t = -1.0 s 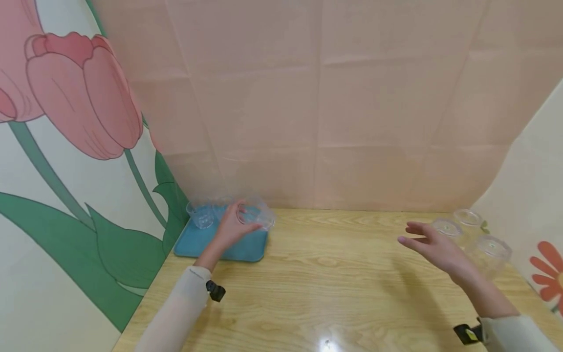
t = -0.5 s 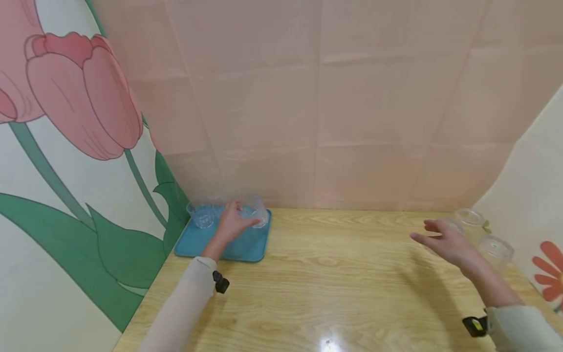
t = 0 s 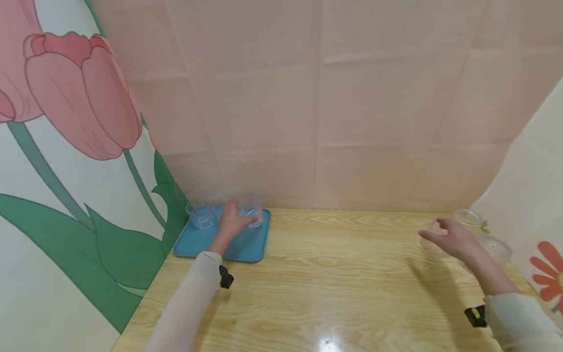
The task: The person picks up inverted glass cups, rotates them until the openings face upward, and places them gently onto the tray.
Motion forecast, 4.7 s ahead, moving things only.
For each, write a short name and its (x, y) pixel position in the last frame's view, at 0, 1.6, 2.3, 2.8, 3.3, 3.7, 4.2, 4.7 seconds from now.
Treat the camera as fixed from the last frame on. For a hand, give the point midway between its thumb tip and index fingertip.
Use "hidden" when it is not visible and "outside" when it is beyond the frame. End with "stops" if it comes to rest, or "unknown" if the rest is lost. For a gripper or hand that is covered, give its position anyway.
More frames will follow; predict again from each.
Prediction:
clear glass cup: (437, 236) (435, 231) (435, 234) (436, 233) (434, 223) (432, 213) (411, 216) (393, 226)
left hand: (258, 207) (261, 207) (259, 209) (258, 208) (256, 208) (265, 211) (280, 215) (304, 222)
right hand: (443, 225) (451, 234) (449, 238) (449, 241) unknown

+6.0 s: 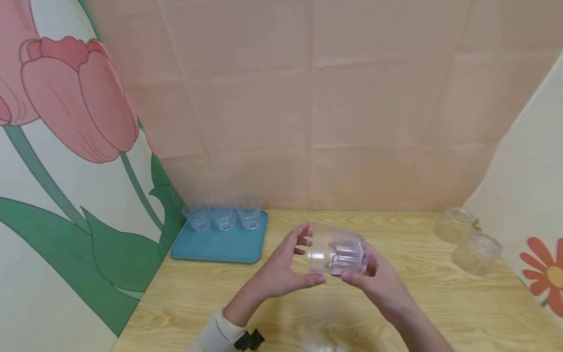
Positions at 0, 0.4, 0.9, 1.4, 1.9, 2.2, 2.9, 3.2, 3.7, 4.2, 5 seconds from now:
clear glass cup: (337, 252) (330, 255) (327, 254) (326, 254) (325, 253) (323, 253) (307, 247) (301, 247) (290, 245) (276, 245) (255, 243)
left hand: (328, 249) (332, 255) (329, 255) (327, 256) (325, 255) (324, 254) (311, 250) (306, 249) (295, 248) (282, 246) (261, 244)
right hand: (350, 257) (345, 261) (342, 260) (341, 260) (340, 261) (342, 259) (352, 251) (357, 248) (371, 245) (389, 243) (414, 240)

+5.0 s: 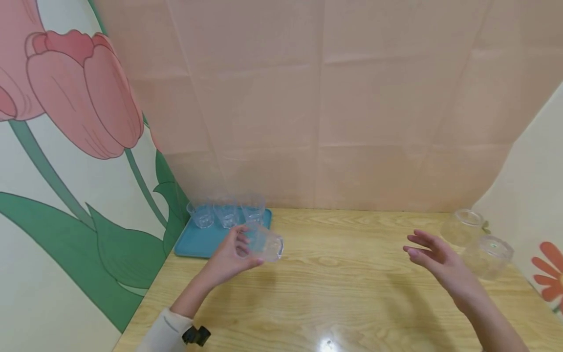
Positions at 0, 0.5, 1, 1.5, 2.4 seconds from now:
clear glass cup: (260, 242) (249, 240) (235, 238) (226, 235) (209, 235)
left hand: (266, 244) (255, 241) (241, 237) (232, 235) (215, 235)
right hand: (423, 242) (439, 241) (458, 243) (474, 245) (495, 244)

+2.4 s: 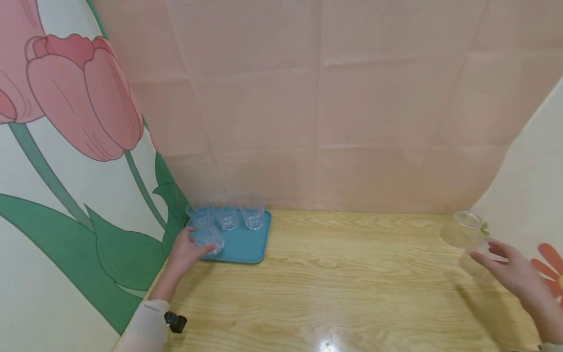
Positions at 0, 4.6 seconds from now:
clear glass cup: (208, 237) (185, 234)
left hand: (214, 236) (195, 223)

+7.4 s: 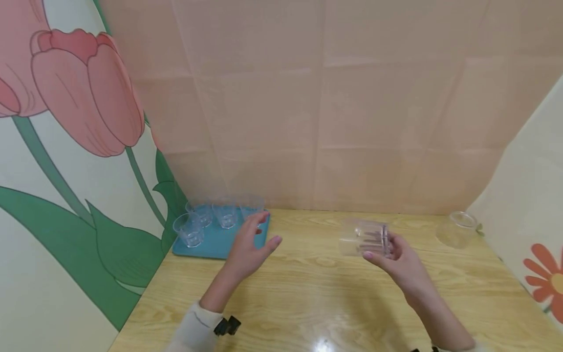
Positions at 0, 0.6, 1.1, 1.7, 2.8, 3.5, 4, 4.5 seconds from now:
clear glass cup: (365, 239) (349, 237) (340, 235) (331, 234) (319, 234) (291, 237) (269, 239) (244, 236)
left hand: (286, 225) (303, 226) (314, 226) (324, 229) (320, 230) (297, 232) (277, 233) (251, 230)
right hand: (384, 240) (366, 240) (356, 237) (343, 238) (339, 241) (367, 239) (392, 240) (416, 236)

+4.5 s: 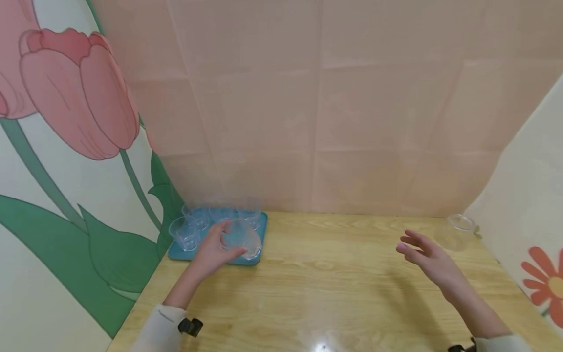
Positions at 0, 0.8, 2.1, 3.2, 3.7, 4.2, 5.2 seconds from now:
clear glass cup: (242, 240) (222, 237) (214, 239) (214, 238) (214, 239) (214, 239) (215, 243)
clear glass cup: (455, 232) (455, 232) (455, 232) hidden hidden hidden (457, 220)
left hand: (249, 234) (230, 232) (224, 232) (221, 232) (220, 233) (220, 233) (224, 218)
right hand: (414, 239) (454, 232) (481, 231) unknown

